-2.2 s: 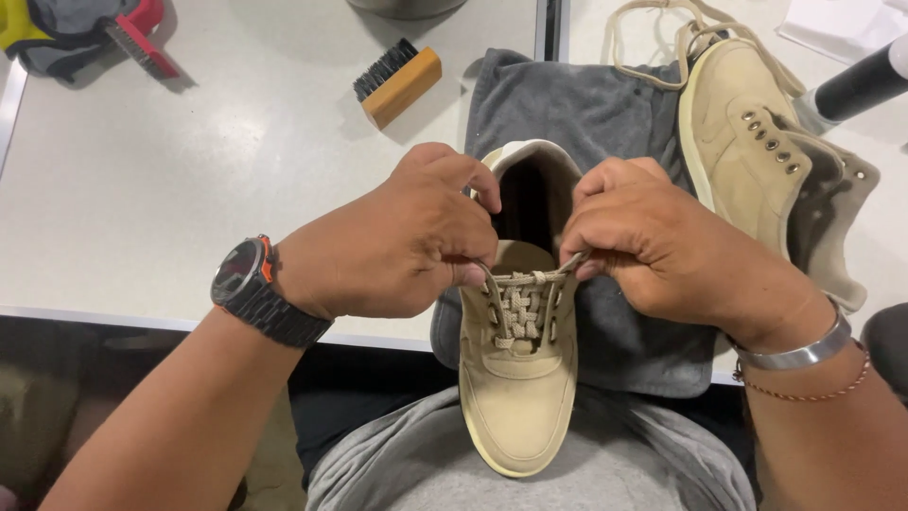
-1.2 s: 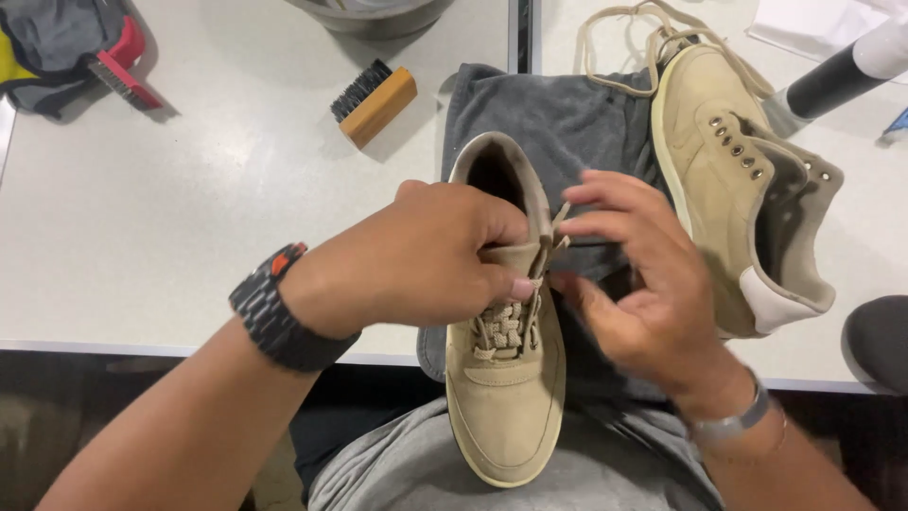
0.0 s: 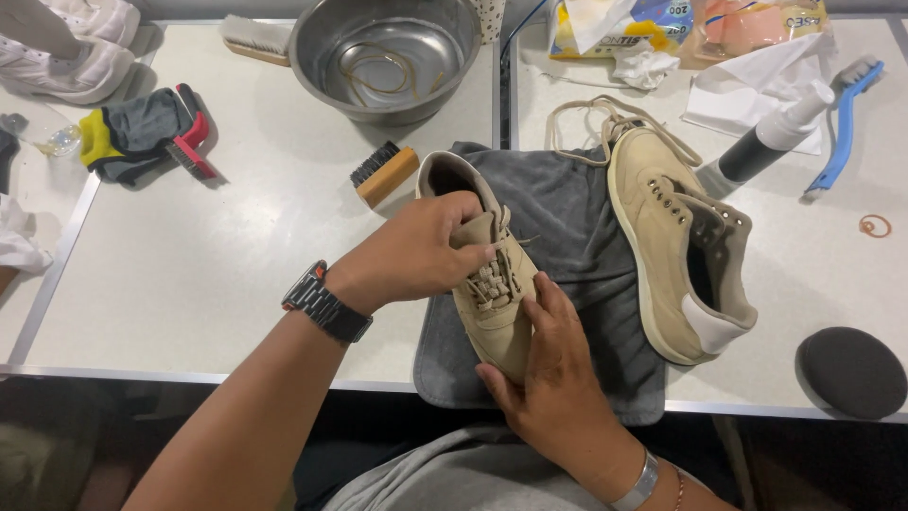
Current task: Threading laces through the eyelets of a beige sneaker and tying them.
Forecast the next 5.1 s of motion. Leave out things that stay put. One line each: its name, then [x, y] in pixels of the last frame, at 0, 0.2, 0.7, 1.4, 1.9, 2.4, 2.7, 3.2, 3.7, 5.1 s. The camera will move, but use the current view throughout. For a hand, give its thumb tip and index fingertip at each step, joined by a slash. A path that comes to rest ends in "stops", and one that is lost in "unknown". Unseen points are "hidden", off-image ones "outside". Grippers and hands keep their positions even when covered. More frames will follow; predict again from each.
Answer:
left hand: [490, 251]/[468, 246] [486, 274]/[478, 247] [483, 269]/[476, 254] [472, 273]/[465, 270] [486, 311]/[471, 268] [484, 324]/[471, 269] [482, 318]/[471, 270] [482, 322]/[470, 269] [474, 272]/[490, 233] [473, 230]/[467, 249]
right hand: [482, 368]/[522, 298] [482, 373]/[519, 301] [488, 314]/[487, 296] [497, 294]/[496, 295] [522, 304]/[528, 275] [519, 294]/[517, 290] [520, 294]/[522, 297] [532, 284]/[532, 292] [493, 315]/[516, 284] [481, 380]/[486, 332]

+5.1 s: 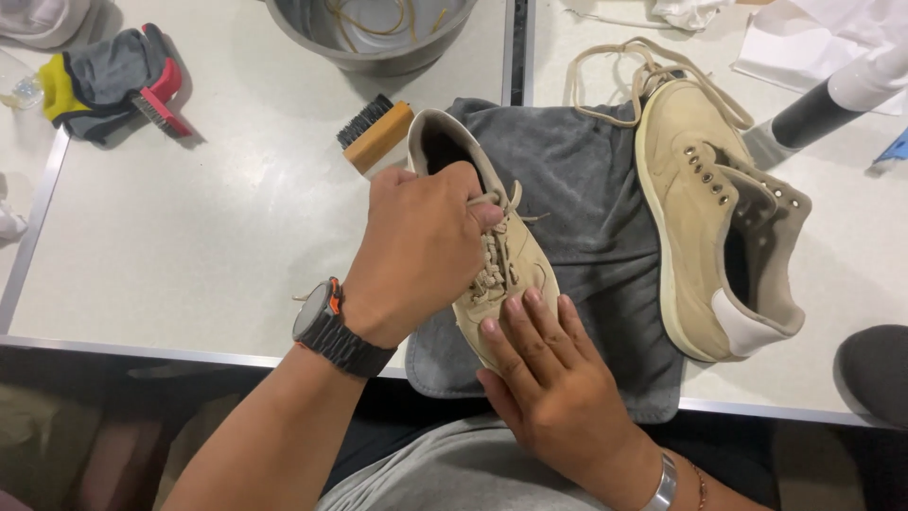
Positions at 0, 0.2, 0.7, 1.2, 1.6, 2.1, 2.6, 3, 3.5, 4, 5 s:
beige shoelace: [492, 253] [491, 256] [480, 256] [503, 267] [499, 272] [496, 271] [494, 270] [497, 268] [481, 263] stops
left hand: [473, 206]/[465, 230] [479, 201]/[457, 228] [427, 266]/[402, 227] [488, 310]/[458, 217] [480, 288]/[448, 253] [469, 278]/[474, 273] [473, 280]/[470, 268] [486, 283]/[475, 268] [454, 262]/[468, 221] [462, 260]/[455, 218] [469, 257]/[459, 236]
right hand: [478, 373]/[484, 323] [477, 372]/[485, 324] [541, 320]/[560, 254] [520, 323]/[557, 245] [515, 328]/[534, 264] [519, 279]/[532, 274] [516, 277]/[531, 307] [514, 282]/[528, 307] [498, 247]/[496, 242] [499, 254]/[499, 254] [491, 256]/[505, 271]

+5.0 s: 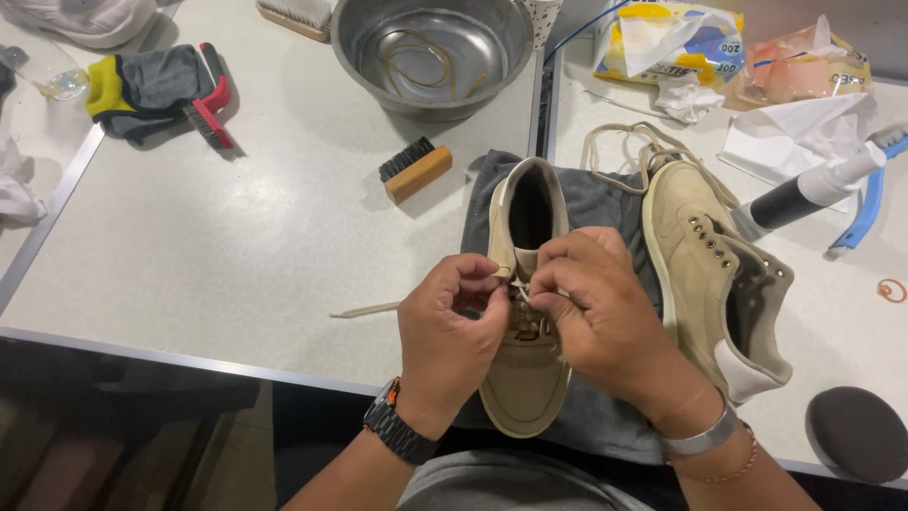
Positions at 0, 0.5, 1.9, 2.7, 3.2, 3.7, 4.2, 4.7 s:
beige sneaker: [524, 295] [527, 300] [529, 303] [542, 302] [535, 298] stops
beige shoelace: [521, 298] [527, 298] [546, 302] [550, 310] [537, 306] [538, 305] [542, 304] [552, 297]
left hand: [504, 289]/[497, 269] [499, 288]/[500, 276] [491, 289]/[498, 281] [537, 293]/[543, 299] [524, 290]/[533, 303] [522, 291]/[539, 293] [520, 298]/[534, 295] [517, 299]/[534, 298]
right hand: [529, 290]/[537, 305] [540, 320]/[558, 328] [835, 408]/[828, 432] [582, 310]/[568, 302] [556, 293]/[552, 298] [570, 296]/[564, 303] [582, 284]/[578, 304] [635, 285]/[625, 314]

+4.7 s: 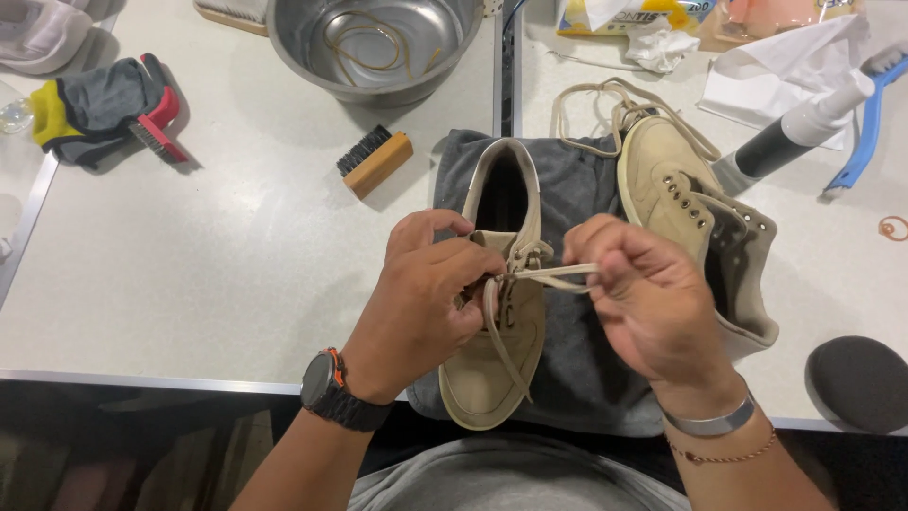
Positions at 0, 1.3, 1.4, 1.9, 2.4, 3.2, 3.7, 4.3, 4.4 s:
beige shoelace: [511, 281] [506, 285] [508, 288] [512, 286] [508, 285] [506, 300] [503, 296] [495, 283] [493, 281]
left hand: [479, 286]/[494, 284] [475, 259]/[457, 296] [483, 261]/[489, 287] [485, 261]/[453, 278] [487, 266]/[504, 283] [461, 288]/[472, 275] [476, 281]/[495, 260] [475, 279]/[491, 269] [463, 284]/[488, 267]
right hand: [592, 260]/[586, 292] [907, 321]/[907, 340] [808, 308]/[799, 306] [483, 315]/[529, 309] [487, 317]/[528, 309] [835, 252]/[820, 270] [693, 342]/[696, 354] [541, 282]/[538, 289] [532, 282]/[532, 288]

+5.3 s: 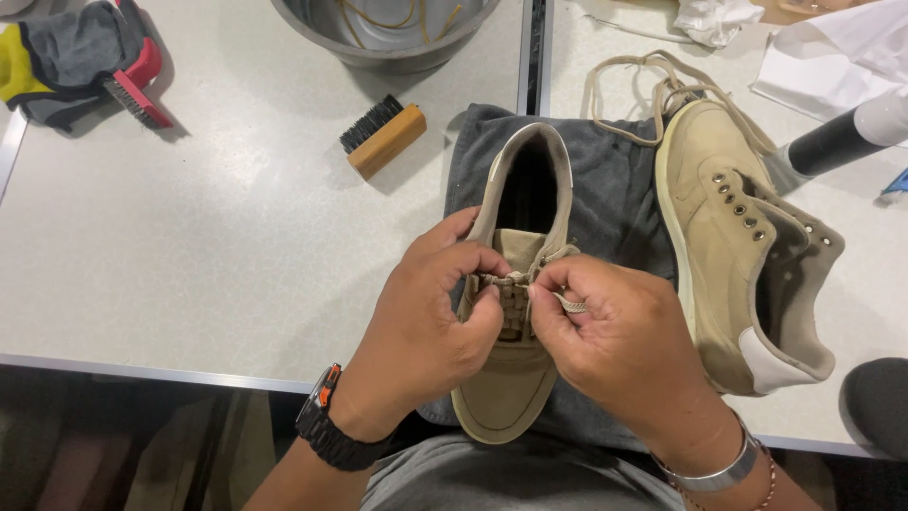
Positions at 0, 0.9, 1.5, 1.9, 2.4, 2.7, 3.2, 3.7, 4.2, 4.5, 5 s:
beige shoelace: [515, 291] [507, 292] [501, 299] [499, 297] [491, 286] [491, 289] [499, 288] [495, 294] [499, 301] stops
left hand: [487, 296]/[509, 284] [493, 283]/[501, 273] [479, 292]/[484, 281] [480, 290]/[484, 280] [471, 291]/[487, 265] [477, 294]/[484, 254] [474, 290]/[489, 286] [464, 298]/[477, 298] [306, 280]/[306, 275] [226, 272]/[216, 265] [34, 265]/[42, 252]
right hand: [541, 289]/[546, 309] [516, 275]/[513, 288] [511, 276]/[507, 294] [506, 278]/[500, 287] [498, 295]/[500, 295] [500, 290]/[505, 298] [509, 287]/[510, 287] [505, 299]/[504, 286] [581, 320]/[554, 259] [548, 319]/[550, 299] [507, 293]/[515, 302]

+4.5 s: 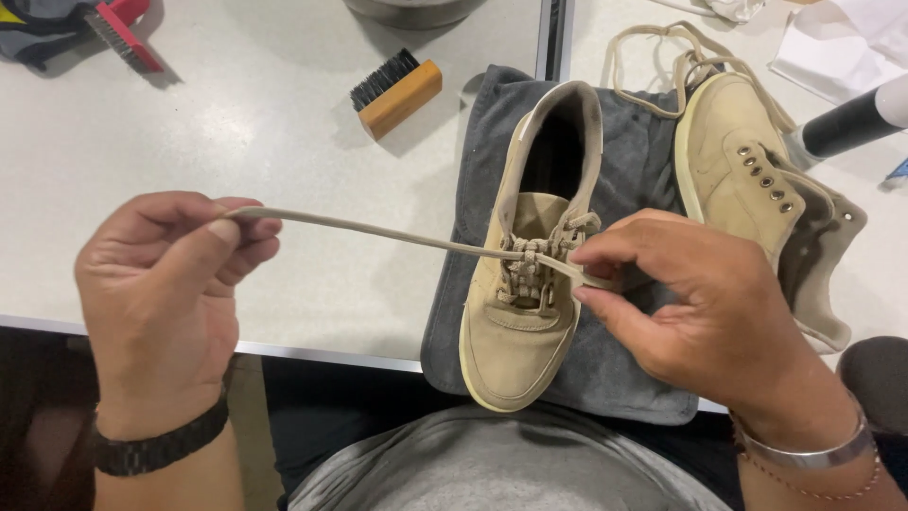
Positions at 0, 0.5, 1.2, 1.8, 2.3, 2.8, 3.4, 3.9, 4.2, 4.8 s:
beige sneaker: [533, 251] [533, 253] [532, 256] [526, 252] [528, 254] [513, 253] [510, 253] [514, 263] [523, 267] [530, 266]
beige shoelace: [526, 265] [516, 270] [519, 278] [523, 271] [527, 268] [501, 274] [505, 263] [513, 282] [522, 287] [530, 287]
left hand: [233, 225]/[223, 215] [14, 208]/[22, 194] [456, 350]/[477, 340] [471, 252]/[464, 264] [494, 247]/[492, 278] [470, 238]/[453, 247] [450, 241]/[439, 242] [492, 280]/[480, 212] [492, 276]/[480, 252] [498, 272]/[482, 276]
right hand: [573, 284]/[578, 263] [530, 258]/[536, 268] [578, 275]/[552, 219] unknown

